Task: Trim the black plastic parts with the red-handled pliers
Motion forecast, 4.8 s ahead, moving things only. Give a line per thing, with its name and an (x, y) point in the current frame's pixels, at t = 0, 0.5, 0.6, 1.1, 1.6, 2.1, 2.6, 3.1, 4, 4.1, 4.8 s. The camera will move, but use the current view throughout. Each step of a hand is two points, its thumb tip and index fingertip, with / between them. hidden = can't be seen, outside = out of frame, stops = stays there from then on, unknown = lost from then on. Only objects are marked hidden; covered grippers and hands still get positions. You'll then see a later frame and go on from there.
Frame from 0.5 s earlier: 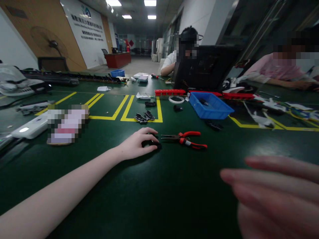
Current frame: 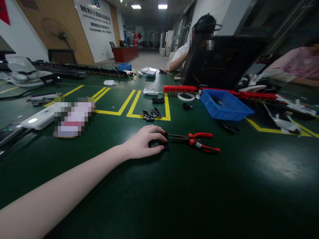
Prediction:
red-handled pliers: (192, 140) (192, 140) (192, 140) (193, 141) (195, 140) (190, 149) stops

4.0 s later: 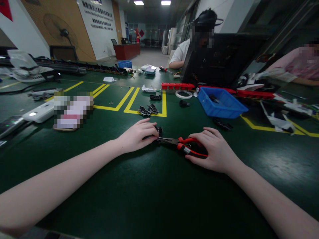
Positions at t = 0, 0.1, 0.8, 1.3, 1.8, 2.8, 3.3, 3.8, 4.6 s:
left hand: (155, 138)/(158, 139) (155, 138)/(158, 139) (156, 138)/(158, 138) (154, 137)/(160, 138) (156, 141)/(163, 135) (157, 143)/(162, 136) (157, 142)/(161, 136) (156, 138)/(164, 133) (155, 140)/(165, 133)

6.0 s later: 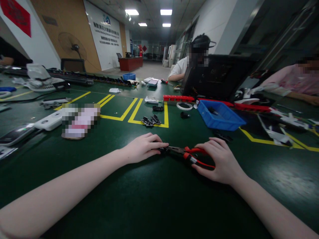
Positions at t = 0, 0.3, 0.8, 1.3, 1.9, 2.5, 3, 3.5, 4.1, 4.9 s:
left hand: (159, 151)/(169, 145) (159, 151)/(168, 146) (159, 151)/(167, 147) (159, 151)/(167, 145) (159, 151)/(167, 146) (158, 150)/(168, 144) (159, 151)/(163, 148) (160, 150)/(163, 148) (159, 149)/(164, 148) (160, 153)/(165, 143)

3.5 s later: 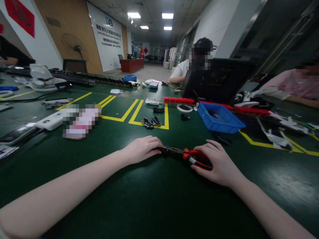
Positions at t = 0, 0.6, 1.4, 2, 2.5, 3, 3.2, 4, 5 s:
left hand: (160, 152)/(163, 149) (160, 151)/(164, 149) (160, 154)/(165, 144) (161, 158)/(164, 150) (161, 161)/(165, 152) (160, 161)/(167, 151) (161, 160)/(171, 148) (161, 159)/(170, 148) (162, 159)/(170, 145)

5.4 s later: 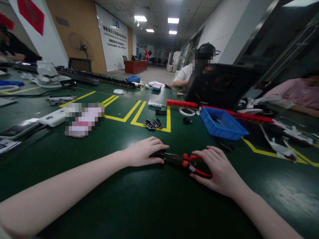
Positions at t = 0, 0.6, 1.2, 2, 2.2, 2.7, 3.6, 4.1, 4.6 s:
left hand: (163, 162)/(171, 148) (163, 165)/(169, 143) (164, 164)/(169, 144) (163, 173)/(160, 157) (163, 168)/(164, 156) (164, 167)/(165, 157) stops

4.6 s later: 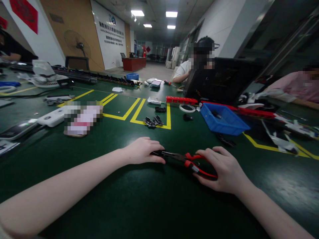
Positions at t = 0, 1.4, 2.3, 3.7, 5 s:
red-handled pliers: (189, 161) (199, 150) (193, 155) (195, 152) (183, 144)
black plastic part: (159, 153) (160, 151) (162, 146) (165, 145) (161, 144)
left hand: (165, 163)/(164, 152) (163, 158)/(166, 148) (160, 152)/(167, 148) (160, 149)/(170, 147) (162, 153)/(166, 149)
right hand: (197, 171)/(196, 154) (204, 159)/(206, 140) (205, 162)/(204, 145) (203, 156)/(193, 141) (181, 143)/(184, 143)

